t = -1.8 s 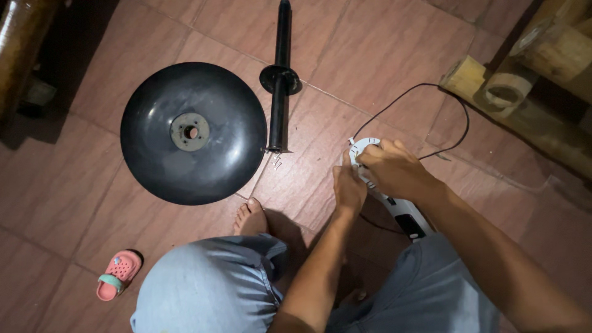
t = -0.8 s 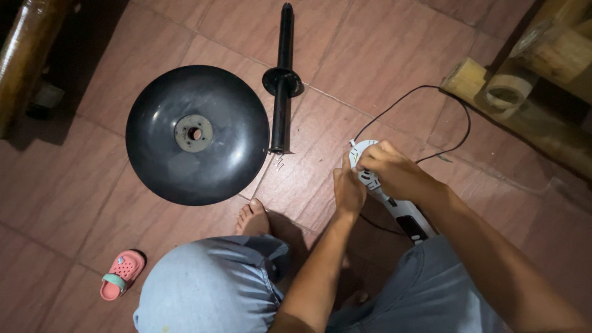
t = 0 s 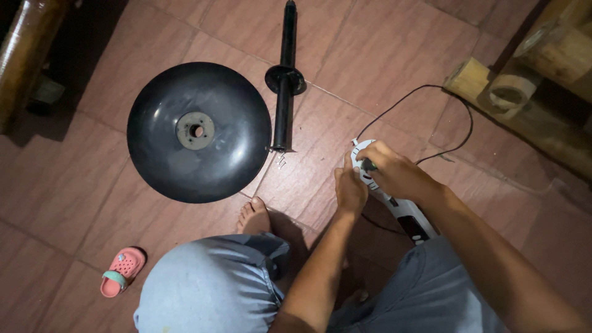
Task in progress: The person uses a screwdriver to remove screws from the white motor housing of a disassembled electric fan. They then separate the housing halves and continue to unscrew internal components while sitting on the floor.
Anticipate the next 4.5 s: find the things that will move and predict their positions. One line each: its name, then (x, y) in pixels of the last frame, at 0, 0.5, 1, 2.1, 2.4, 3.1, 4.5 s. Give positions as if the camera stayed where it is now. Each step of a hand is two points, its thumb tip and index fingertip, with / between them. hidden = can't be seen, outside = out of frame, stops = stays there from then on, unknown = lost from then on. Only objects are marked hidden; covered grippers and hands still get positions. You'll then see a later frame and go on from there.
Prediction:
right hand: (368, 176)/(360, 160) (372, 180)/(366, 171) (362, 172)/(365, 154) (383, 174)/(369, 167) (374, 173)/(363, 162) (376, 172)/(367, 158) (373, 180)/(369, 164)

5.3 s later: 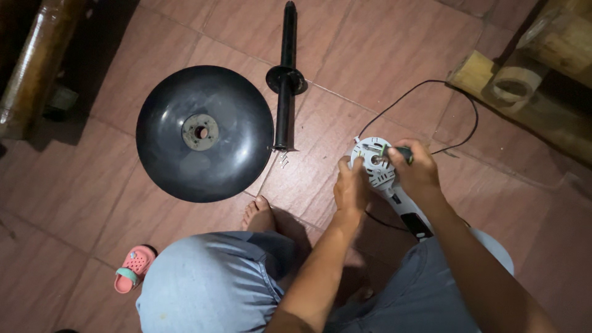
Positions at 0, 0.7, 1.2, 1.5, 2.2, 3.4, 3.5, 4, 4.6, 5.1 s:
green and black screwdriver: (396, 153) (396, 149) (385, 147) (387, 145) (374, 148) (381, 143) (381, 143) (368, 146) (379, 141) (375, 142)
left hand: (362, 171)/(362, 160) (361, 159)/(353, 139) stops
right hand: (392, 152)/(396, 147) (390, 149)/(397, 141) (378, 146)/(383, 136) (381, 144)/(385, 137) (370, 153)/(370, 144) (381, 147)/(376, 133) (382, 147)/(375, 134) (372, 152)/(360, 141) (377, 148)/(375, 131) (381, 149)/(370, 136)

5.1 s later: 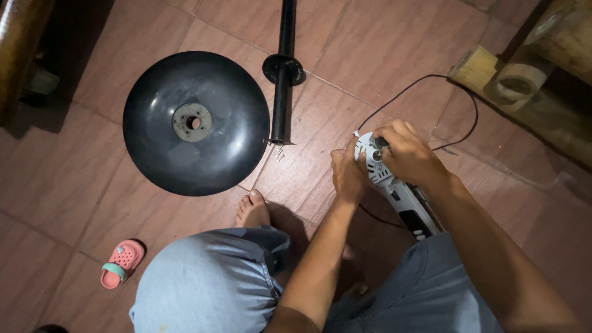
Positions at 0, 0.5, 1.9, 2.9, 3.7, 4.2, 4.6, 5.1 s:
green and black screwdriver: (380, 142) (404, 137) (406, 151) (371, 160) (367, 160) (371, 161) (389, 161) (410, 161)
right hand: (386, 149)/(375, 135) (405, 137)/(406, 124) (404, 152)/(406, 143) (370, 167)/(361, 153) (375, 180)/(353, 164) (366, 171)/(359, 152) (375, 173)/(362, 158) (408, 163)/(411, 148)

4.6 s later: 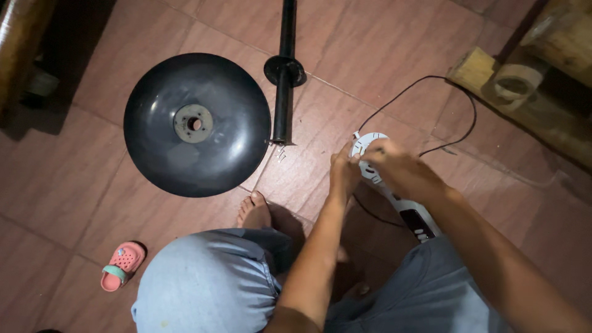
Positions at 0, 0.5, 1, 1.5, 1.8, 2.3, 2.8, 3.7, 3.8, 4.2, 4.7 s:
green and black screwdriver: (387, 160) (408, 159) (401, 160) (401, 162) (406, 163) (388, 169) (386, 169) (389, 165) (390, 165) (397, 167) (389, 171)
right hand: (374, 171)/(361, 157) (406, 161)/(409, 147) (395, 165)/(394, 148) (395, 166)/(398, 147) (399, 164)/(406, 144) (386, 174)/(383, 153) (384, 174)/(383, 157) (387, 165)/(397, 161) (387, 172)/(387, 164) (392, 172)/(390, 160) (388, 176)/(382, 162)

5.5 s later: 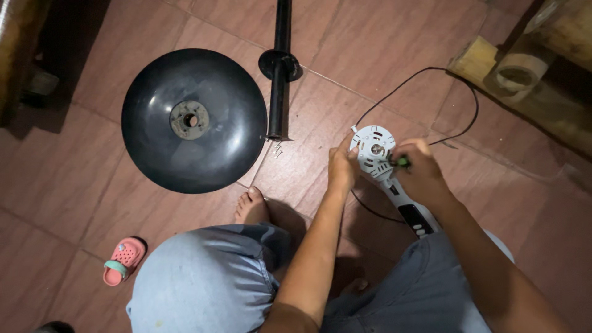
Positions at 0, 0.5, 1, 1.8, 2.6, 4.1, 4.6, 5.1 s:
white fan motor housing with control column: (384, 171) (388, 172) (383, 176) (390, 184) (388, 191) (391, 187) (383, 188) (361, 174)
green and black screwdriver: (400, 162) (413, 154) (392, 192) (383, 196) (385, 206) (329, 159) (333, 156) hidden
left hand: (356, 150)/(355, 133) (359, 150)/(356, 132) (356, 154)/(356, 137) (363, 156)/(358, 139) (364, 168)/(364, 150) (365, 162)/(362, 142) (351, 166)/(356, 150) (330, 153)/(335, 143)
right hand: (399, 167)/(397, 155) (400, 152)/(402, 148) (386, 162)/(385, 154) (392, 164)/(393, 162) (391, 179)/(391, 176) (343, 200)/(340, 198) (372, 205)/(378, 183) (358, 193)/(371, 161)

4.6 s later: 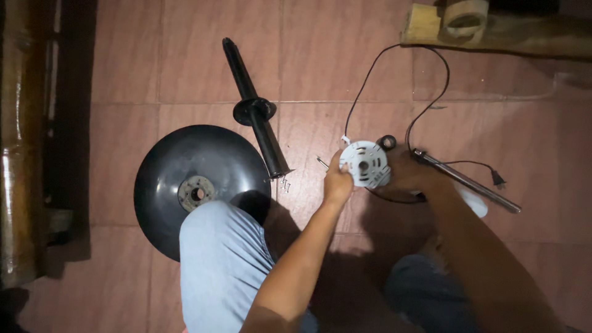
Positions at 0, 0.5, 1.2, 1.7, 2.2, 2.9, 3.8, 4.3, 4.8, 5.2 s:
white fan motor housing with control column: (385, 172) (360, 168) (360, 172) (359, 166) (350, 175) (353, 177) (347, 179) (344, 174) stops
left hand: (345, 166)/(344, 149) (323, 162)/(324, 151) (320, 154)/(321, 159) (311, 157)/(322, 161) (291, 160)/(307, 156) (300, 154)/(307, 156) (292, 158)/(304, 159) stops
right hand: (382, 192)/(378, 169) (364, 186)/(363, 152) (359, 160)/(368, 155) (362, 152)/(361, 144) (342, 187)/(359, 153) (343, 194)/(359, 160) (342, 191)/(347, 164) (347, 179)/(345, 162) (345, 174)/(346, 162) (342, 173)/(345, 163)

